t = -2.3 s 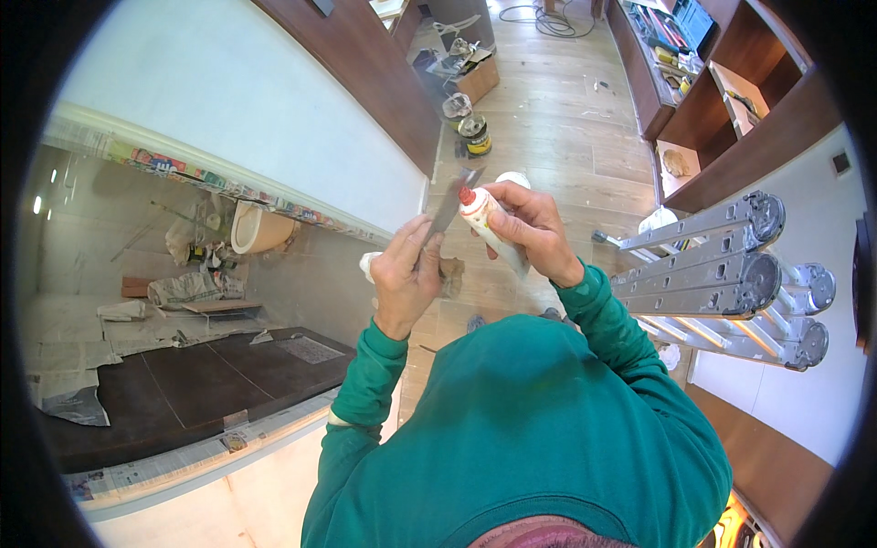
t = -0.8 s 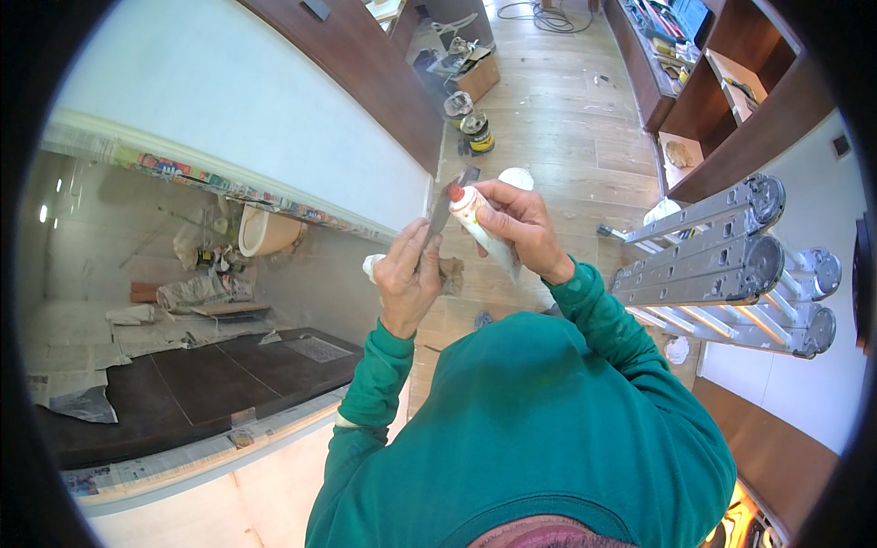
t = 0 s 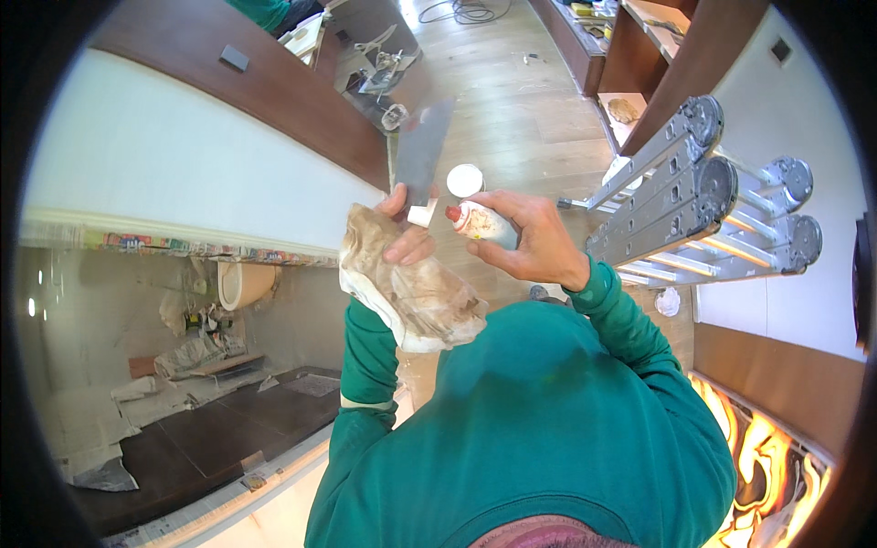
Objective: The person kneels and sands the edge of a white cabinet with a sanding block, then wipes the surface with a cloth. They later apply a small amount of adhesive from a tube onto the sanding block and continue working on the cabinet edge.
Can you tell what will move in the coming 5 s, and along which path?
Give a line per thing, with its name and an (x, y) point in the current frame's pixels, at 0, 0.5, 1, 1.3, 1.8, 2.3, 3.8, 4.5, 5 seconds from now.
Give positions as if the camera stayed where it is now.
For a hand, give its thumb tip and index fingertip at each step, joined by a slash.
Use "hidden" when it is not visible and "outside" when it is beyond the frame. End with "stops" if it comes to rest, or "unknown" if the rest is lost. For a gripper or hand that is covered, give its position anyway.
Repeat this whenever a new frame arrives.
white adhesive tube with red nozzle: (485, 226) (461, 247) (445, 302) (475, 330) (573, 413) (642, 453) (647, 407) stops
flat metal scraper blade: (422, 151) (444, 168) (463, 214) (501, 249) (620, 353) (667, 372) (637, 377) (634, 376) (653, 356)
small stained cloth: (411, 290) (410, 284) (414, 298) (437, 324) (526, 391) (588, 409) (629, 407) (626, 408) (629, 398)
left hand: (389, 186)/(428, 192) (410, 194)/(441, 216) (430, 230)/(437, 254) (472, 256)/(479, 280) (593, 351)/(584, 366) (647, 369)/(639, 390) (637, 383)/(633, 384) (632, 381)/(627, 387) (644, 367)/(640, 372)
right hand: (477, 246)/(472, 205) (459, 255)/(463, 213) (444, 292)/(456, 259) (494, 305)/(482, 293) (585, 394)/(562, 377) (609, 430)/(608, 407) (634, 406)/(633, 408) (638, 405)/(636, 410) (634, 385)/(628, 391)

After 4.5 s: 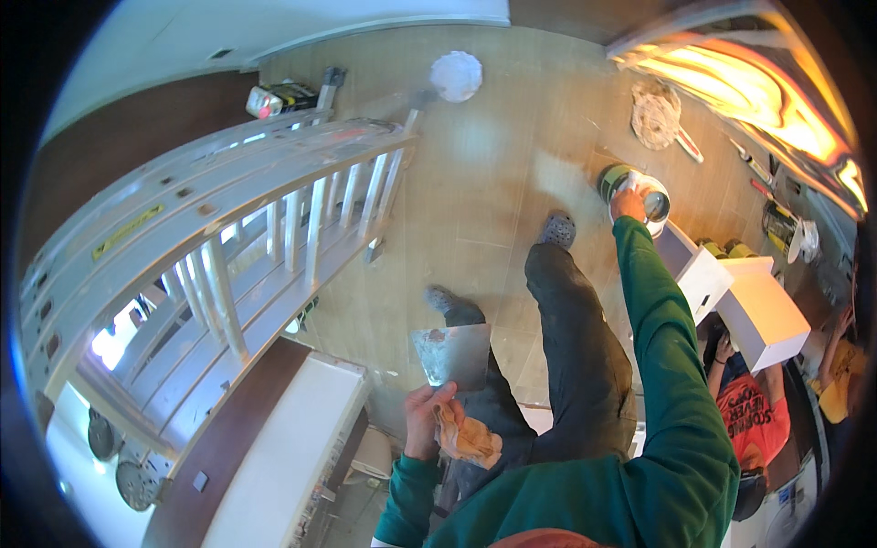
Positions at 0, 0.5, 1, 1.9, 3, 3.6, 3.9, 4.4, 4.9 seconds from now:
white adhesive tube with red nozzle: (629, 189) (608, 240) hidden hidden hidden hidden hidden hidden hidden
flat metal scraper blade: (454, 356) (349, 434) (270, 493) (187, 418) (189, 257) (183, 260) (136, 290) (106, 339) (118, 368)
small stained cloth: (467, 436) (388, 500) (312, 516) (201, 434) (174, 279) (173, 283) (138, 310) (111, 352) (120, 363)
large crumpled brown-stained rag: (211, 121) (211, 121) (211, 121) (211, 121) (221, 121) (185, 160) (125, 264) (89, 311) (68, 349)
left hand: (447, 384)/(452, 394) (356, 460)/(367, 460) (281, 502)/(286, 499) (192, 427)/(195, 428) (185, 265)/(188, 265) (180, 270)/(183, 268) (137, 299)/(139, 295) (109, 348)/(110, 347) (123, 378)/(122, 373)
right hand: (616, 193)/(627, 192) (539, 258)/(551, 261) (362, 366)/(372, 362) (193, 285)/(199, 284) (237, 115)/(243, 102) (198, 143)/(205, 133) (134, 242)/(141, 241) (86, 295)/(93, 297) (72, 343)/(76, 340)

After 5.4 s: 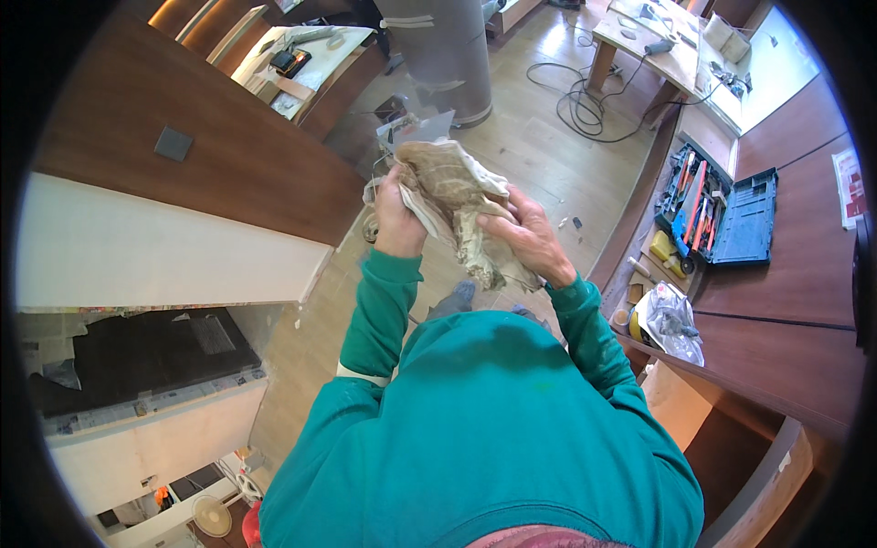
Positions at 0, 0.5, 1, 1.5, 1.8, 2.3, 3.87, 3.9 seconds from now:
flat metal scraper blade: (425, 132) (391, 133) (486, 183) (479, 162) (510, 168) (460, 158) (465, 168) (466, 166)
small stained cloth: (422, 214) (476, 263) (528, 313) (532, 301) hidden hidden hidden hidden
large crumpled brown-stained rag: (463, 203) (521, 209) (535, 220) (552, 217) (558, 186) (529, 186) (494, 126) (495, 125)
left hand: (401, 160)/(422, 147) (370, 163)/(389, 152) (455, 195)/(472, 184) (445, 178)/(460, 168) (480, 193)/(487, 179) (435, 173)/(446, 174) (468, 184)/(467, 182) (472, 187)/(469, 182)
right hand: (490, 215)/(484, 185) (549, 209)/(541, 177) (573, 230)/(531, 222) (592, 227)/(558, 211) (547, 187)/(528, 168) (539, 196)/(527, 177) (495, 141)/(499, 139) (497, 138)/(500, 138)

